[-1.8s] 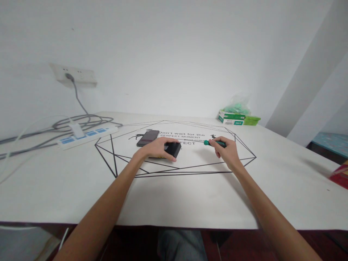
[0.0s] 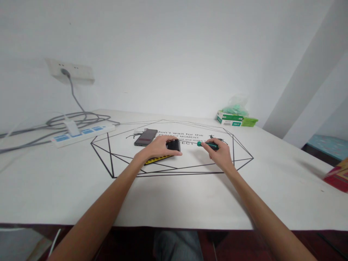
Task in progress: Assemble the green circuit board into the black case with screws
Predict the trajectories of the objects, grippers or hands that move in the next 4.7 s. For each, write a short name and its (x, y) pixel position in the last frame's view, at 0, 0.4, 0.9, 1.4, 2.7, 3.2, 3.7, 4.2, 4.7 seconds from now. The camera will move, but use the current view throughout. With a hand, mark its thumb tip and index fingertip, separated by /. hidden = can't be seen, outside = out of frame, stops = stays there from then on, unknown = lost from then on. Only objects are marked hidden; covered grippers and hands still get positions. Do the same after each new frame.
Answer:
black case with yellow ports: (163, 152) (163, 151) (162, 151) (163, 153) (164, 158) stops
green and black screwdriver: (201, 144) (201, 144) (200, 144) (202, 144) (202, 154) stops
left hand: (182, 155)/(179, 141) (181, 154)/(179, 141) (182, 153)/(178, 139) (181, 159)/(180, 142) (183, 170)/(183, 154) stops
right hand: (202, 143)/(205, 146) (202, 143)/(204, 146) (201, 144)/(204, 146) (203, 144)/(206, 142) (205, 149)/(213, 157) (204, 150)/(211, 155) (205, 149)/(208, 150) (205, 149)/(212, 155) (204, 149)/(212, 156)

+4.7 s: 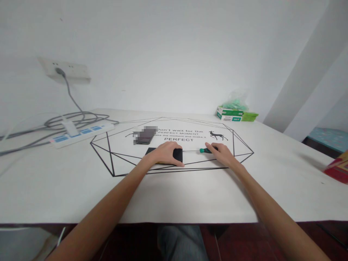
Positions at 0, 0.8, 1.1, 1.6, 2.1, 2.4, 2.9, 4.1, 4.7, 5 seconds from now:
green and black screwdriver: (203, 151) (203, 150) (202, 150) (204, 146) (199, 148) (197, 146) (196, 146) (196, 146) (199, 144) (208, 141)
left hand: (184, 167)/(183, 151) (185, 167)/(183, 151) (184, 167)/(184, 140) (184, 166)/(183, 135) (185, 167)/(184, 140) (185, 166)/(183, 140) (187, 167)/(182, 140) (185, 167)/(181, 141) (182, 167)/(181, 140) (180, 162)/(181, 148)
right hand: (205, 145)/(212, 152) (205, 145)/(211, 152) (205, 146)/(211, 153) (205, 145)/(211, 148) (200, 147)/(207, 150) (198, 146)/(204, 148) (197, 147)/(203, 148) (197, 147)/(202, 145) (200, 145)/(206, 144) (209, 141)/(215, 140)

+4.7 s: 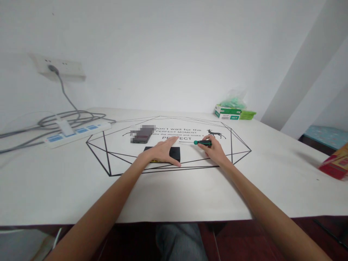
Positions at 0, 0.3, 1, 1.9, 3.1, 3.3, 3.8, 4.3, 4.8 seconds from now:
green and black screwdriver: (197, 143) (205, 139) (204, 143) (201, 151) stops
left hand: (180, 165)/(179, 139) (178, 161)/(178, 147) (176, 153)/(176, 139) (178, 159)/(175, 146) stops
right hand: (198, 144)/(203, 142) (207, 139)/(213, 138) (206, 143)/(211, 141) (203, 152)/(207, 151) (203, 146)/(208, 151) (202, 152)/(208, 149) (202, 151)/(207, 149) (202, 151)/(208, 149) (202, 149)/(210, 152)

